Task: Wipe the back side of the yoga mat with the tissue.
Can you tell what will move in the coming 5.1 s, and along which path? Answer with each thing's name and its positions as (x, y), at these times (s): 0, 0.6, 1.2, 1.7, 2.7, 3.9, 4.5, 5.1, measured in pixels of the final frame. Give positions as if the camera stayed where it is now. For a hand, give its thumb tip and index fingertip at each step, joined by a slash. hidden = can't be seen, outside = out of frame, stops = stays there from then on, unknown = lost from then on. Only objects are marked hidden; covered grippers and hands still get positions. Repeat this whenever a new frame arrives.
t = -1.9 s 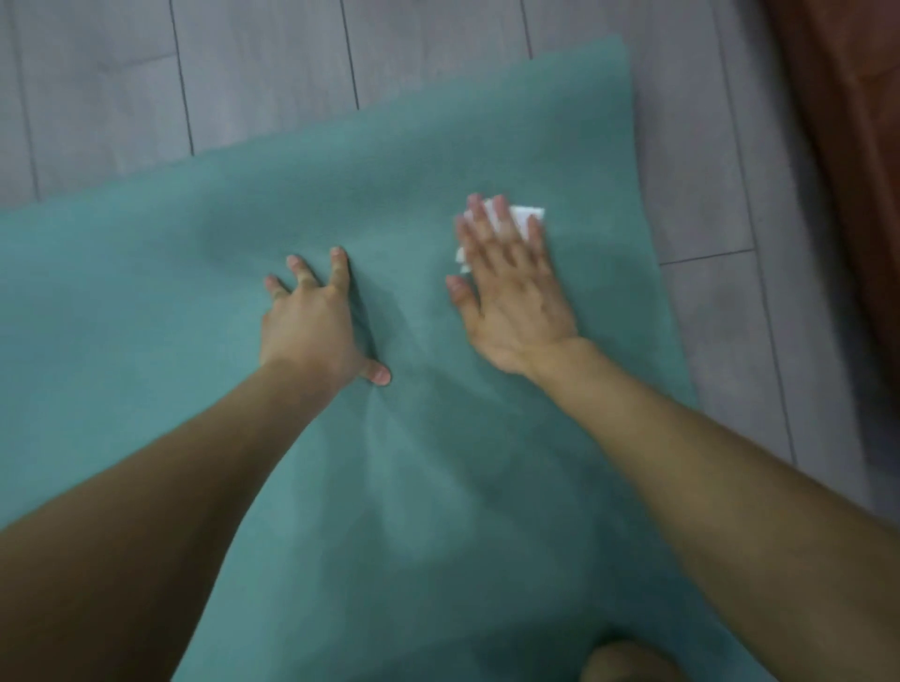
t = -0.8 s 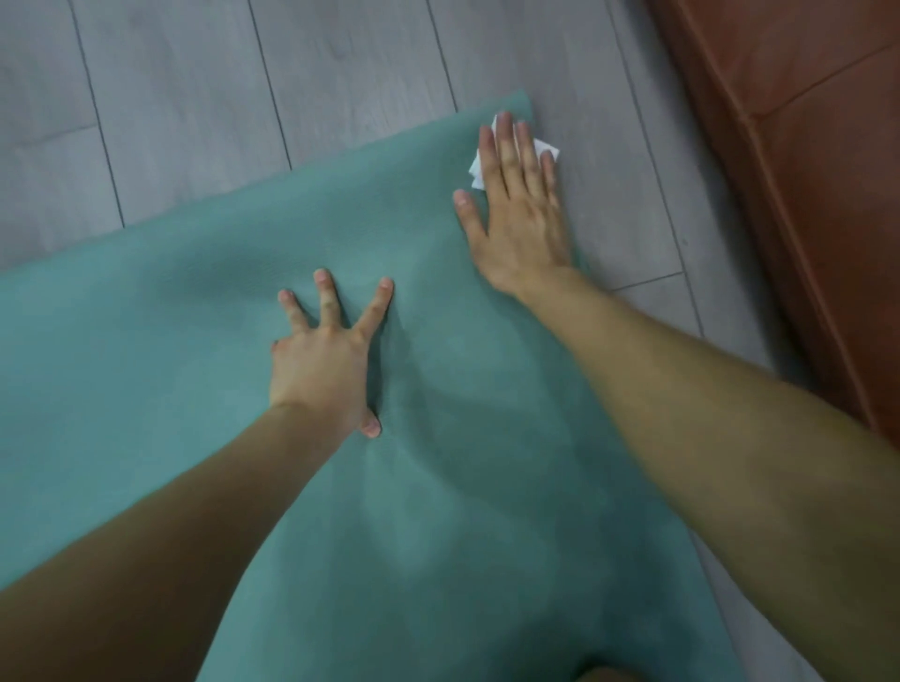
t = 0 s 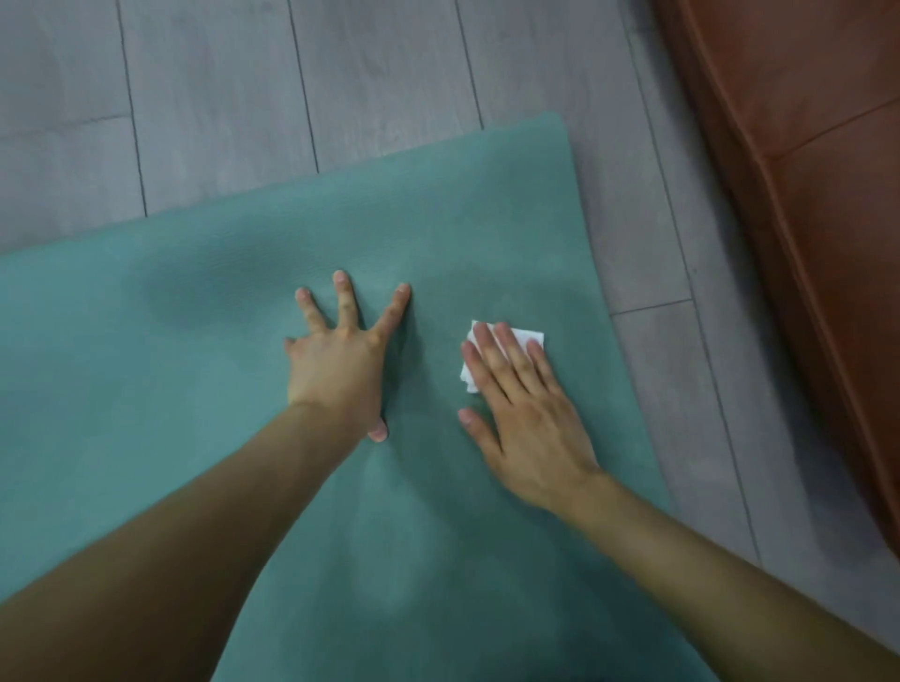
white tissue: (502, 354) (448, 402) (375, 364) (360, 223) (339, 197) (346, 265) (110, 303) (93, 287)
left hand: (387, 438)/(406, 274) (329, 541)/(297, 364) (324, 538)/(292, 366) (328, 533)/(298, 365) (268, 473)/(138, 389) (210, 451)/(117, 387) (126, 442)/(94, 393) (120, 444)/(93, 394)
right hand: (465, 406)/(471, 341) (428, 462)/(415, 396) (375, 418)/(348, 355) (346, 272)/(328, 210) (292, 229)/(330, 164) (328, 311)/(334, 243) (92, 355)/(74, 292) (97, 341)/(57, 286)

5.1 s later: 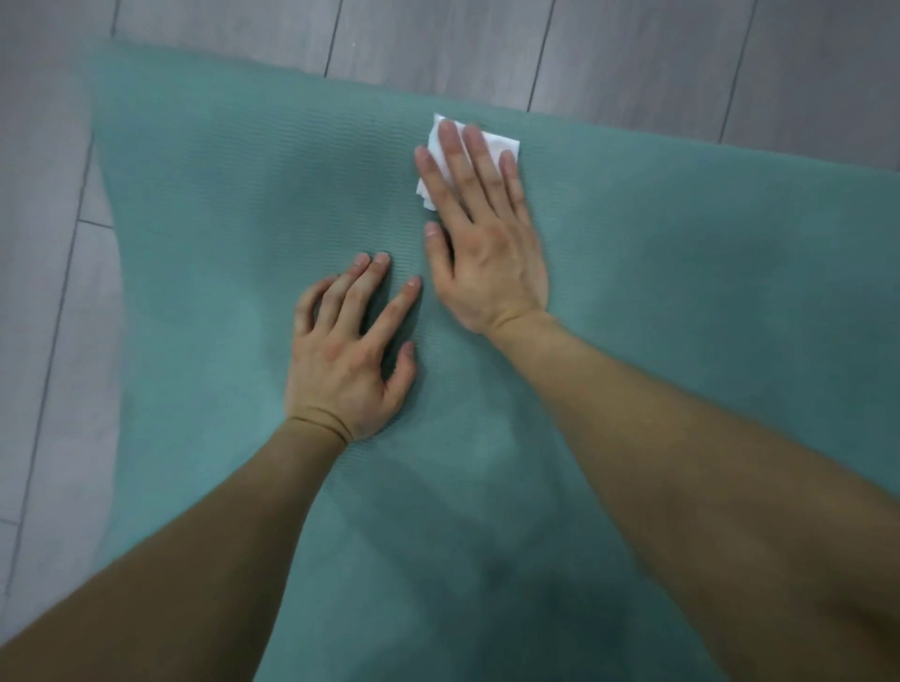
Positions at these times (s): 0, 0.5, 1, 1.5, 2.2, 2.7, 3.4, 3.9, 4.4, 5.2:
white tissue: (468, 162) (467, 167) (464, 166) (646, 212) (536, 150) (607, 208) (403, 163) (306, 141) (226, 136) (221, 87)
left hand: (405, 331)/(405, 270) (292, 272)/(307, 225) (283, 273)/(289, 228) (273, 272)/(283, 227) (273, 274)/(281, 230) (274, 273)/(280, 228) (243, 301)/(244, 252) (234, 300)/(203, 251) (224, 302)/(196, 254) (235, 304)/(206, 255)
right hand: (434, 217)/(435, 142) (445, 225)/(445, 138) (446, 225)/(445, 141) (589, 217)/(662, 183) (483, 183)/(539, 122) (549, 222)/(621, 181) (368, 227)/(400, 137) (273, 196)/(281, 106) (221, 199)/(198, 122) (193, 138)/(183, 56)

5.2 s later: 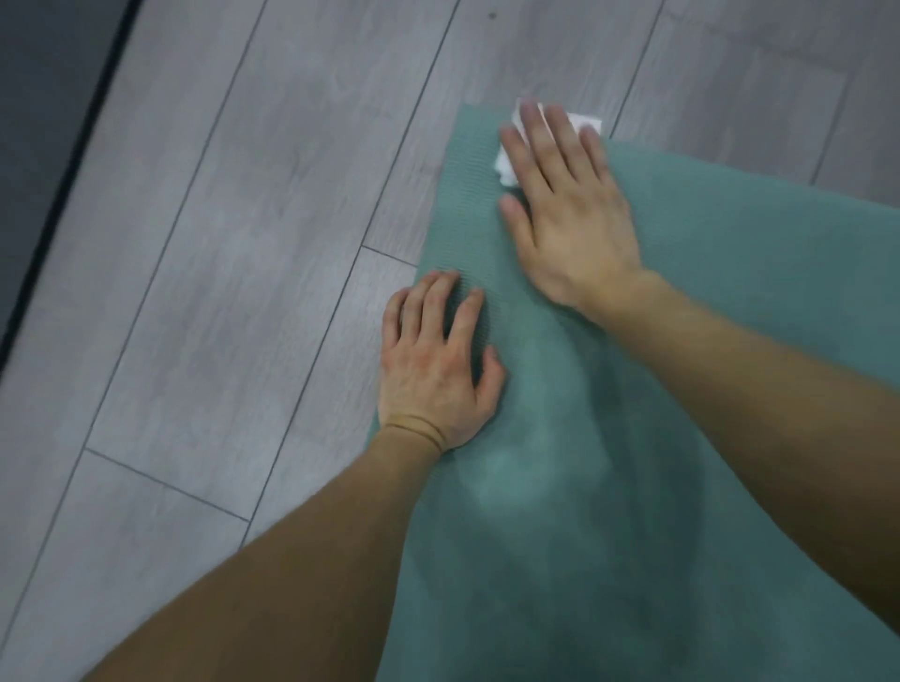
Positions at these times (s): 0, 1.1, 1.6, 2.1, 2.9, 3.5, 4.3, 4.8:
white tissue: (546, 146) (467, 183) (565, 294) (496, 412) (475, 283) (503, 595) (509, 598) outside
left hand: (487, 342)/(465, 292) (479, 339)/(458, 289) (478, 335)/(462, 296) (421, 481)/(414, 429) (417, 474)/(411, 425) (409, 469)/(401, 425) outside outside
right hand: (506, 188)/(513, 116) (455, 225)/(439, 176) (551, 333)/(539, 276) (483, 459)/(469, 392) (446, 317)/(446, 252) (480, 637)/(482, 577) (491, 633)/(487, 567) outside

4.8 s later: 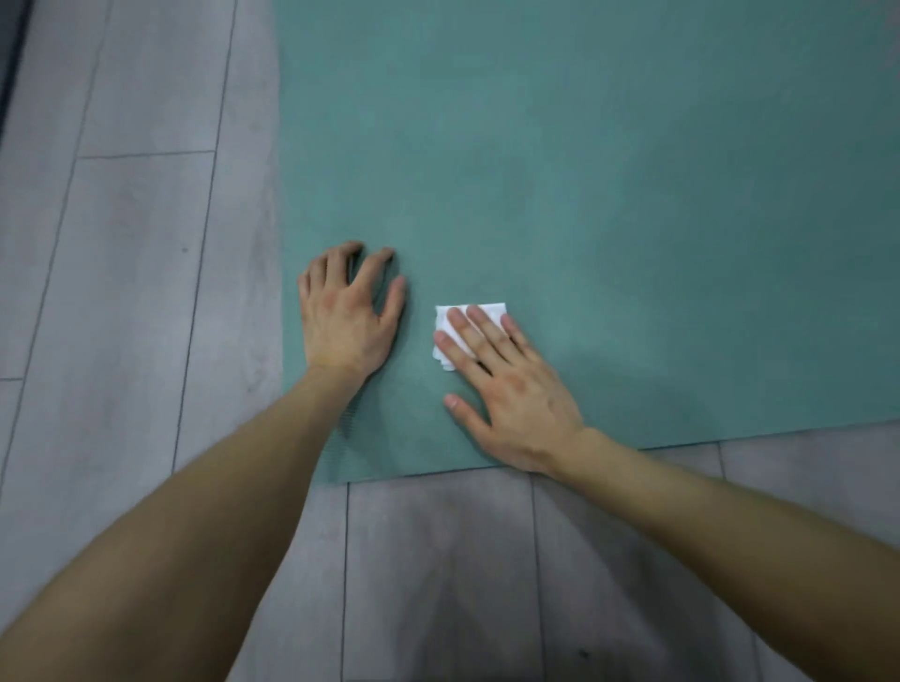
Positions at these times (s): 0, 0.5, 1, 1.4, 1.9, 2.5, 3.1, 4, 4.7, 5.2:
green yoga mat: (598, 218) (598, 218) (598, 218) (598, 218) (598, 218) (623, 178) (599, 133) hidden hidden hidden
white tissue: (468, 333) (616, 362) (376, 206) (381, 313) (838, 369) (716, 379) (754, 380) hidden hidden hidden
left hand: (395, 279)/(381, 257) (413, 340)/(403, 325) (357, 496)/(325, 373) (369, 463)/(324, 399) (579, 467)/(550, 391) (539, 439)/(534, 432) (416, 362)/(419, 334) unknown
right hand: (451, 392)/(445, 329) (588, 406)/(589, 344) (358, 240)/(353, 202) (364, 360)/(355, 311) (796, 395)/(810, 350) (747, 398)/(722, 362) (776, 375)/(768, 365) unknown

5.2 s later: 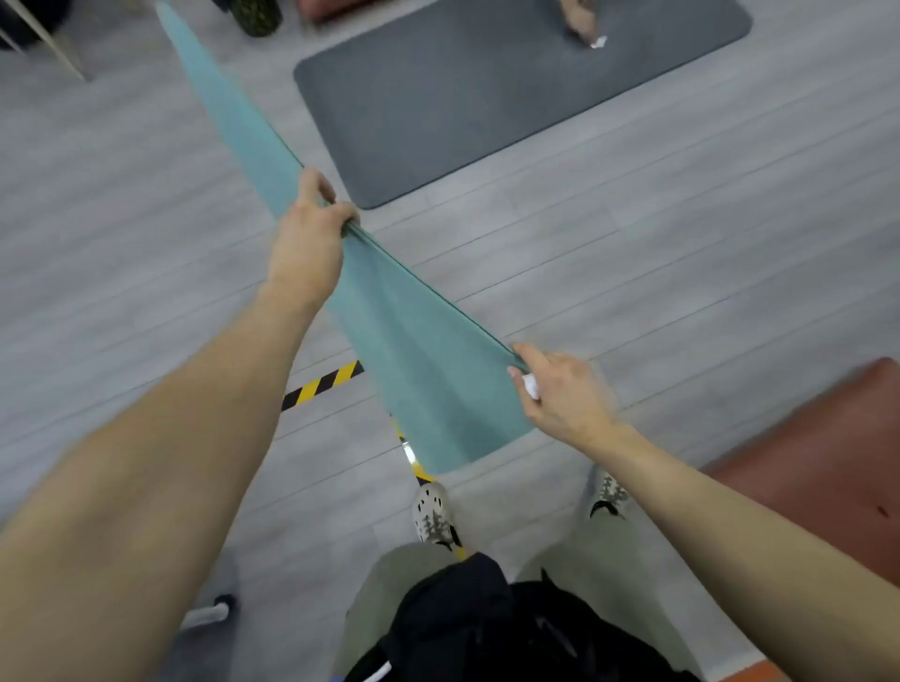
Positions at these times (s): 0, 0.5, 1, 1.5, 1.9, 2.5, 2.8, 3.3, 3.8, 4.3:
green yoga mat: (387, 323) (519, 224) (569, 307) (585, 324) (585, 359) (651, 378) (673, 387) (653, 384) (676, 389) (676, 389)
white tissue: (532, 385) (713, 340) (678, 313) (690, 323) (676, 324) (697, 368) (718, 377) (706, 383) stops
left hand: (334, 230)/(349, 231) (611, 253)/(637, 245) (617, 339)/(617, 332) (663, 364)/(687, 379) (640, 396)/(645, 416) (678, 390)/(671, 384) (694, 411)/(684, 407) (677, 428)/(666, 425) (709, 402)/(700, 389) (706, 396)/(707, 399)
right hand: (514, 367)/(515, 350) (707, 329)/(703, 317) (677, 309)/(670, 301) (690, 330)/(689, 328) (668, 331)/(679, 321) (702, 367)/(693, 362) (719, 375)/(716, 371) (707, 374)/(707, 373) (710, 383)/(710, 382) (709, 375)/(711, 375)

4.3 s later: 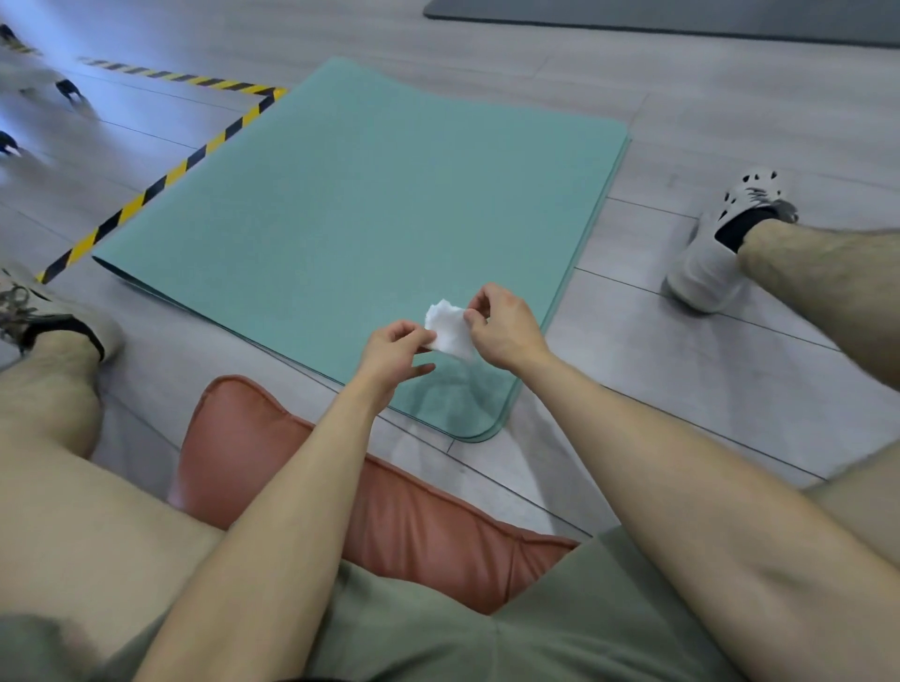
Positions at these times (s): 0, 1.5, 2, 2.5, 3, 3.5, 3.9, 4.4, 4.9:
white tissue: (450, 329) (446, 362) (408, 354) (499, 289) (506, 296) (525, 283) (505, 277) (467, 351) (430, 355)
left hand: (431, 338)/(428, 342) (433, 349)/(418, 328) (366, 336)/(364, 321) (395, 399)/(373, 334) (393, 412)/(415, 359) (434, 395)/(437, 359) (427, 373)/(421, 304) (426, 374)/(420, 308) (406, 348)/(417, 307)
right hand: (472, 312)/(474, 315) (505, 316)/(511, 296) (390, 395)/(385, 354) (465, 323)/(481, 283) (477, 332)/(488, 293) (500, 316)/(508, 279) (495, 313)/(488, 279) (471, 396)/(450, 355) (404, 409)/(405, 363)

